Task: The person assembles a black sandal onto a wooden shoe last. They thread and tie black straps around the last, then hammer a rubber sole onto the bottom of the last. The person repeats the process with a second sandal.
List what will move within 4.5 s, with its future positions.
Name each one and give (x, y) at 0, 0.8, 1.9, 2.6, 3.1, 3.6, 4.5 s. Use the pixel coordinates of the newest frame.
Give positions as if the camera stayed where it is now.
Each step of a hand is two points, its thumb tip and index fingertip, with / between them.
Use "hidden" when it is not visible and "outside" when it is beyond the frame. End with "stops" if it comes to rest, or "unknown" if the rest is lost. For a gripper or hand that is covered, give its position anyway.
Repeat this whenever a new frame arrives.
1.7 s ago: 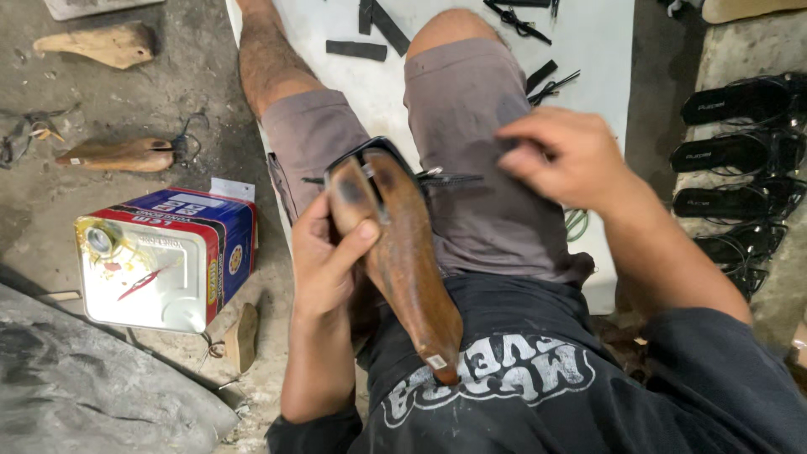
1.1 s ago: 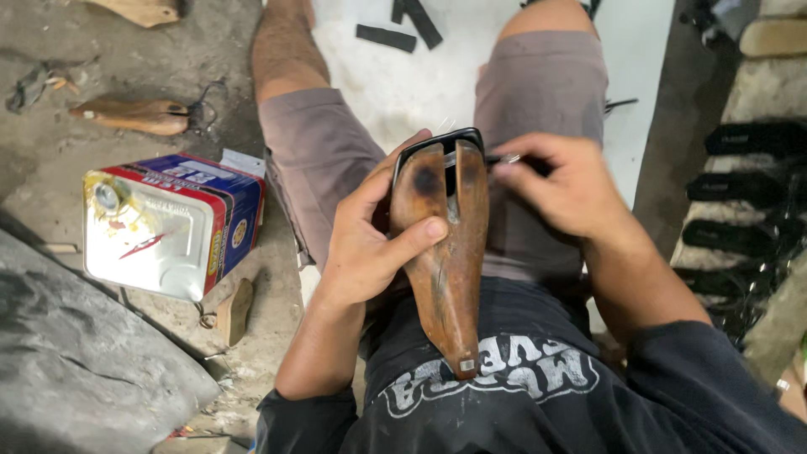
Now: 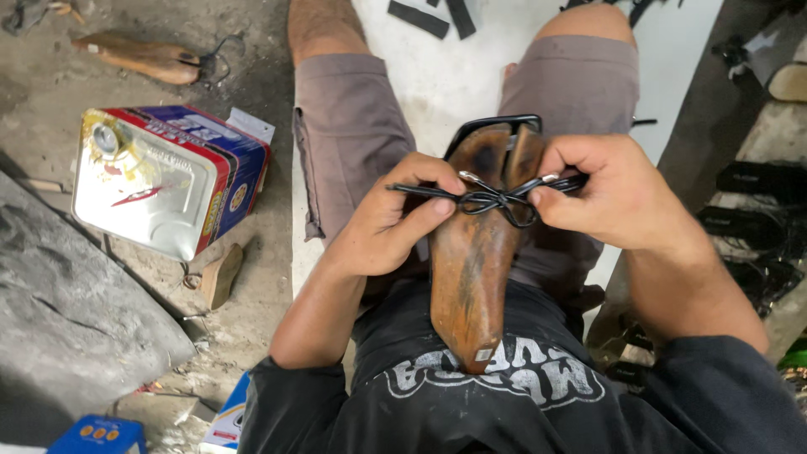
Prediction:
wooden shoe last with black-edged sandal sole: (477, 242) (473, 239) (463, 240) (463, 247) (460, 253) (455, 238) (460, 232)
short black bow strap with metal tips: (497, 199) (499, 199) (487, 182) (486, 189) (488, 200) (471, 205) (468, 217)
left hand: (447, 206)/(454, 189) (432, 202)/(442, 192) (418, 171)/(430, 178) (423, 180)/(415, 192) (422, 184)/(429, 190) (432, 198)/(427, 136) (426, 205)/(421, 136)
right hand: (534, 195)/(549, 196) (536, 190)/(549, 186) (526, 173)/(542, 173) (523, 183)/(549, 181) (525, 188)/(544, 186) (519, 193)/(528, 181) (521, 205)/(515, 197)

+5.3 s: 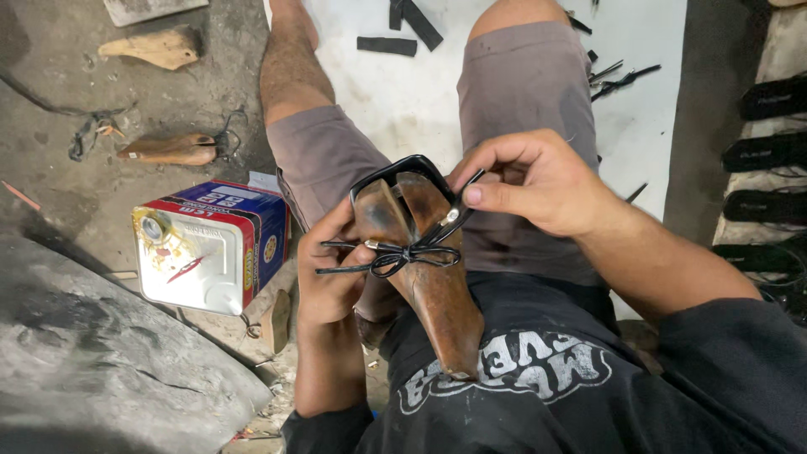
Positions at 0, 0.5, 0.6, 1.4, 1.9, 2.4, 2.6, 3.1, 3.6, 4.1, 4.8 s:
wooden shoe last with black-edged sandal sole: (422, 265) (426, 279) (430, 275) (455, 280) (454, 276) (447, 285) (446, 282) (444, 260) (446, 248) (450, 256) (430, 273)
short black bow strap with metal tips: (407, 255) (411, 269) (417, 267) (476, 247) (471, 225) (461, 253) (456, 253) (447, 221) (446, 202) (456, 233) (400, 259)
left hand: (368, 249)/(361, 192) (370, 262)/(359, 209) (376, 266)/(355, 213) (420, 256)/(388, 230) (387, 222)/(392, 217) (392, 246)/(392, 215) (409, 270)/(402, 219) (380, 232)/(385, 230) (389, 241)/(386, 239) (395, 255)/(386, 261) (374, 254)/(378, 246)
right hand: (473, 193)/(460, 187) (468, 199)/(457, 182) (471, 199)/(460, 174) (500, 181)/(464, 136) (484, 169)/(459, 142) (468, 211)/(436, 181) (456, 217)/(425, 188) (478, 181)/(453, 140) (511, 188)/(515, 190) (499, 228)/(507, 226) (484, 226)/(475, 220)

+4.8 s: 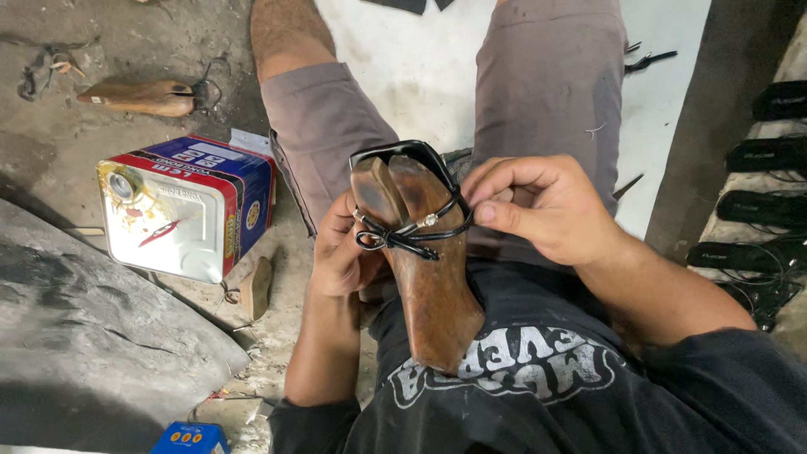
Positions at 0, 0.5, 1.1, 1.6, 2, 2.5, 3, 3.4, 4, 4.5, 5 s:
wooden shoe last with black-edged sandal sole: (422, 255) (430, 253) (474, 255) (473, 293) (491, 272) (463, 217) (472, 193) (392, 113) outside outside outside
short black bow strap with metal tips: (391, 238) (403, 242) (514, 198) (525, 238) (531, 230) (473, 159) (470, 144) (357, 48) outside outside outside
left hand: (362, 231)/(366, 220) (365, 236)/(363, 234) (412, 231)/(405, 232) (441, 255)/(440, 238) (439, 240)/(488, 169) (383, 192)/(502, 184) (438, 252)/(445, 170) (372, 181)/(390, 116) (373, 20)/outside (381, 14)/outside (374, 0)/outside
right hand: (487, 210)/(478, 201) (482, 259)/(476, 218) (470, 139)/(473, 132) (495, 221)/(492, 184) (488, 201)/(481, 170) (494, 93)/(458, 59) (504, 81)/(477, 52) outside outside outside outside

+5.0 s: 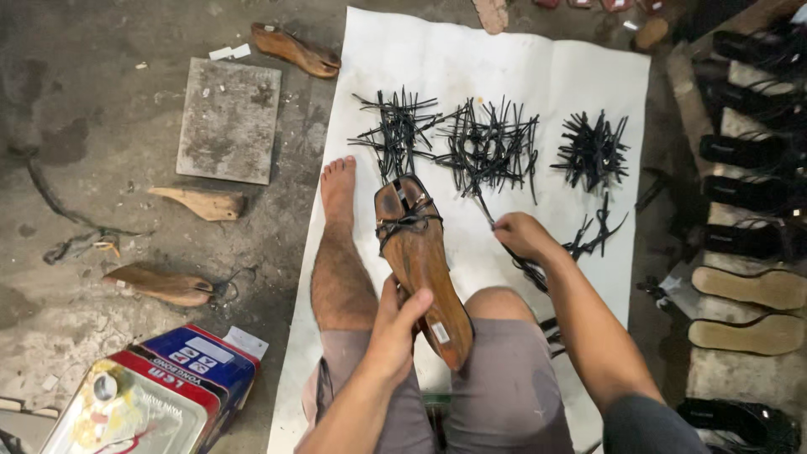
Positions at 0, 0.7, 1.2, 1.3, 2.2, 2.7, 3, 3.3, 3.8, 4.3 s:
wooden shoe last with black-edged sandal sole: (422, 269) (473, 392) (516, 411) (509, 413) (518, 444) stops
short black bow strap with metal tips: (405, 222) (477, 364) (534, 390) (530, 390) (540, 405) stops
long black bow strap with metal tips: (494, 227) (673, 388) (581, 390) (564, 398) (477, 407) (482, 389) (473, 375) (484, 376) (498, 387) (516, 412)
left hand: (427, 298)/(415, 272) (492, 453)/(469, 398) outside/(468, 411) outside/(469, 404) (450, 374)/(440, 358) (444, 370)/(437, 330) (486, 416)/(475, 387) (497, 424)/(490, 375) (470, 409)/(487, 374) (485, 426)/(467, 412)
right hand: (498, 239)/(496, 233) (728, 376)/(731, 365) (693, 394)/(686, 379) (666, 390)/(661, 375) (599, 420)/(584, 385) (507, 419)/(503, 398) (506, 414)/(503, 401) (515, 426)/(510, 401) (566, 414)/(559, 380) (597, 444)/(613, 430)

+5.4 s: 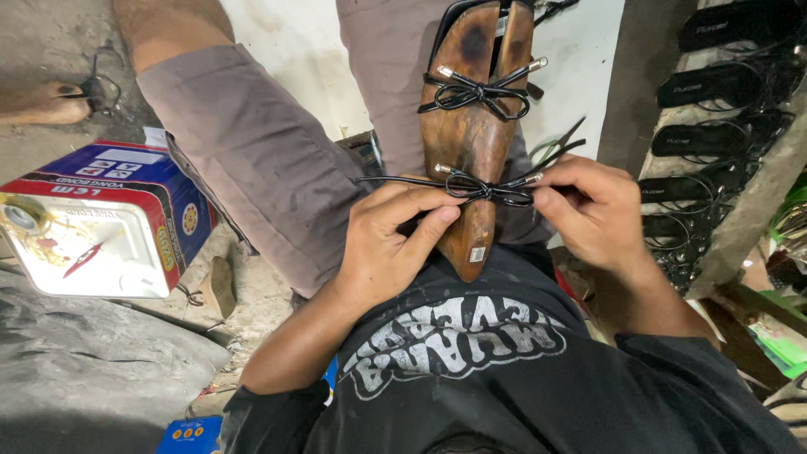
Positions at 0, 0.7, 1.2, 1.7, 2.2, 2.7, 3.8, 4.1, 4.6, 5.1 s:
wooden shoe last with black-edged sandal sole: (474, 136) (477, 146) (481, 142) (556, 177) (589, 176) (598, 191) (472, 151) (438, 153) (387, 200) (390, 215)
short black bow strap with metal tips: (479, 92) (471, 99) (473, 99) (560, 133) (591, 117) (604, 141) (437, 120) (372, 150) (302, 192) (306, 207)
long black bow strap with metal tips: (487, 190) (488, 191) (491, 189) (548, 248) (571, 240) (573, 263) (453, 212) (407, 229) (349, 274) (352, 290)
left hand: (452, 213)/(452, 197) (438, 207)/(439, 197) (440, 206)/(425, 203) (427, 272)/(418, 253) (427, 271)/(437, 256) (431, 270)/(430, 247) (399, 281)/(356, 222) (409, 294)/(345, 203) (376, 306)/(363, 185) (363, 331)/(371, 227)
right hand: (535, 197)/(536, 186) (524, 190)/(521, 184) (515, 196)/(519, 188) (537, 181)/(528, 173) (525, 196)/(518, 190) (516, 207)/(512, 204) (497, 219)/(507, 216) (463, 243)/(473, 234) (467, 244)/(468, 240) (468, 248)/(467, 248)

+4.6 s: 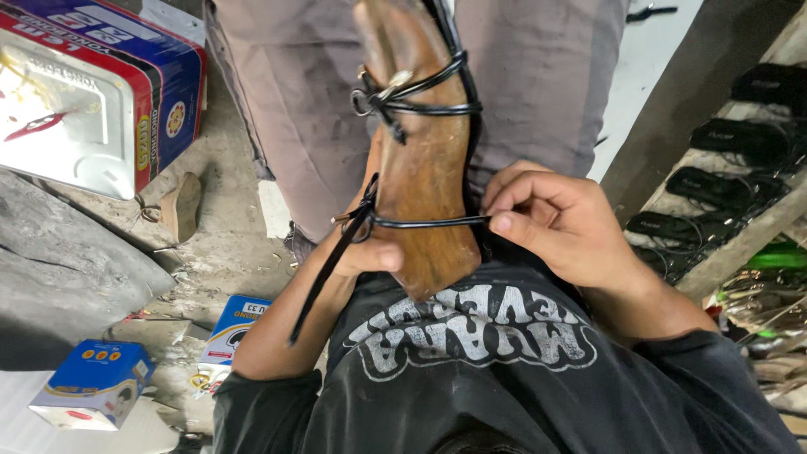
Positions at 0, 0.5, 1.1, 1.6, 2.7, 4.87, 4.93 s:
wooden shoe last with black-edged sandal sole: (422, 151) (418, 167) (350, 216) (463, 108) (430, 162) (509, 124) (481, 97)
short black bow strap with metal tips: (376, 101) (361, 127) (382, 280) (456, 87) (401, 134) (559, 79) (535, 56)
long black bow strap with metal tips: (366, 216) (361, 233) (454, 169) (437, 215) (373, 216) (441, 98) (431, 58)
left hand: (400, 256)/(404, 127) (370, 278)/(392, 175) (386, 267)/(401, 182) (487, 251)/(384, 101) (384, 254)/(439, 169) (460, 220)/(464, 48) (431, 177)/(441, 8)
right hand: (497, 221)/(497, 218) (496, 226)/(491, 226) (495, 271)/(499, 201) (670, 283)/(621, 191) (497, 220)/(496, 186) outside (664, 17)/(655, 11)

